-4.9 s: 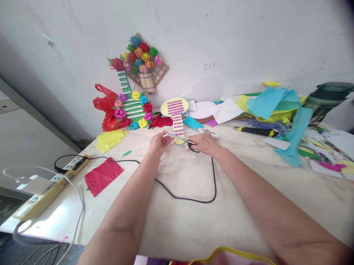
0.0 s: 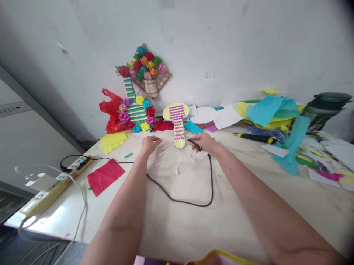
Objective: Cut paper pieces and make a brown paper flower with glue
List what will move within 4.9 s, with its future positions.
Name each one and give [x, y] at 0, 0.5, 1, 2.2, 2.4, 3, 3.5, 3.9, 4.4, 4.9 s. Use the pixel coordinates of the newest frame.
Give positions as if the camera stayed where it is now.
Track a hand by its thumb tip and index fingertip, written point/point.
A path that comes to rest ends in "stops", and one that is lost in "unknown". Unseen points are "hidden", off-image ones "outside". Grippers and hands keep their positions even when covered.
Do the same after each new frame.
black-handled scissors: [193, 144] [190, 147] [189, 144] [230, 139] [229, 141] stops
left hand: [161, 140]/[161, 141] [162, 152]/[166, 147] [160, 153]/[164, 147] [161, 144]/[163, 140] [155, 146]/[155, 142] [159, 149]/[159, 148] [161, 152]/[162, 149] [155, 148]/[156, 146] [148, 140]/[148, 140] [153, 142]/[152, 142]
right hand: [187, 142]/[187, 142] [186, 148]/[184, 143] [187, 144]/[186, 139] [235, 141]/[232, 141] [233, 139]/[229, 138] [183, 146]/[183, 149] [169, 146]/[168, 145] [167, 143]/[163, 141] [154, 149]/[152, 146] [163, 161]/[163, 160]

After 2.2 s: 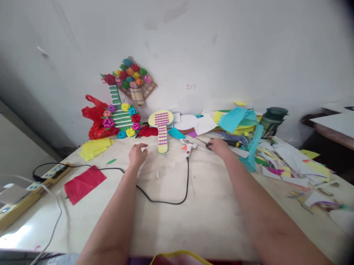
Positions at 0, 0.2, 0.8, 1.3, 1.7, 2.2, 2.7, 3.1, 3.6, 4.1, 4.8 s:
left hand: [144, 150]/[146, 146] [139, 152]/[139, 148] [143, 155]/[143, 153] [145, 157]/[146, 155] [139, 154]/[140, 152] [132, 146]/[132, 146] [137, 148]/[136, 148] [138, 152]/[139, 148] [117, 149]/[111, 151] [126, 142]/[124, 147] [138, 155]/[142, 150]
right hand: [210, 146]/[208, 146] [208, 144]/[205, 143] [164, 151]/[165, 154] [152, 151]/[151, 151] [151, 149]/[147, 147] [137, 155]/[136, 152] [146, 166]/[146, 165] [143, 163]/[144, 155] [140, 165]/[144, 156] [141, 160]/[144, 160] [144, 151]/[145, 149]

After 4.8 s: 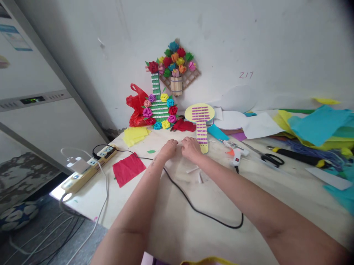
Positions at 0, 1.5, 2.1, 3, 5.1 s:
left hand: [174, 148]/[178, 144] [173, 137]/[172, 138] [156, 135]/[157, 134] [171, 142]/[171, 143] [201, 147]/[198, 140]
right hand: [182, 146]/[182, 144] [173, 146]/[172, 148] [160, 156]/[160, 149] [180, 152]/[177, 149] [208, 140]/[208, 137]

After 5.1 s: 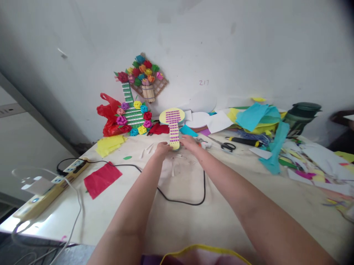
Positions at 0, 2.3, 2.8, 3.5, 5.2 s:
yellow paper cutout with purple stripes: [174, 127] [157, 120] [160, 121] [169, 125] [167, 124]
white hot glue gun: [203, 144] hidden [143, 148] stops
left hand: [174, 147]/[171, 141] [141, 128]/[143, 127] [147, 130]/[150, 129] [166, 143]/[167, 141] [159, 138]/[160, 139]

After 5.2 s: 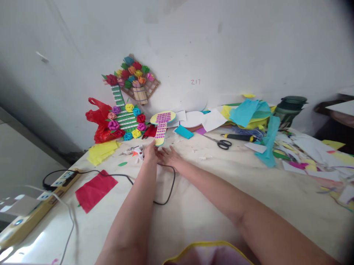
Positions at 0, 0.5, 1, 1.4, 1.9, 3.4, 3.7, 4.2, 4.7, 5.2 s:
black-handled scissors: [218, 142] [218, 142] [218, 142] [218, 142] [218, 142] [216, 138] [218, 136] [224, 136] stops
left hand: [155, 141]/[156, 142] [160, 141]/[161, 143] [168, 144]/[167, 145] [168, 146]/[167, 145] [168, 146]/[167, 146] [220, 150]/[205, 140] [226, 145]/[220, 139] [207, 148]/[205, 141] [223, 143]/[217, 140] [216, 145]/[208, 143]
right hand: [159, 163]/[157, 155] [176, 149]/[179, 145] [179, 148]/[184, 144] [182, 146]/[183, 141] [174, 151]/[175, 146] [221, 138]/[219, 138] [224, 136]/[222, 135] [218, 146]/[219, 147] [219, 152]/[217, 144] [219, 150]/[221, 147]

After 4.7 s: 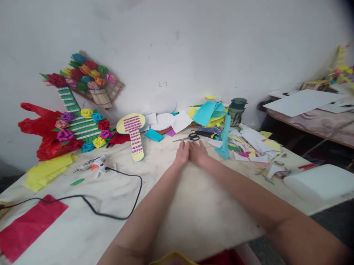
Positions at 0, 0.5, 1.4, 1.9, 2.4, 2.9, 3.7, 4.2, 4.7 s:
black-handled scissors: [189, 137] [189, 137] [189, 137] [182, 139] [168, 142] [177, 150] [166, 146] [164, 145] [161, 144]
left hand: [187, 144]/[183, 141] [181, 146]/[176, 145] [164, 141]/[168, 142] [164, 141]/[168, 143] unknown
right hand: [186, 153]/[184, 145] [185, 151]/[188, 147] [193, 140]/[192, 137] [185, 139]/[184, 139] [165, 136]/[164, 138] [183, 128]/[182, 131] [184, 143]/[187, 138] [185, 145]/[187, 139] [163, 148]/[162, 147]

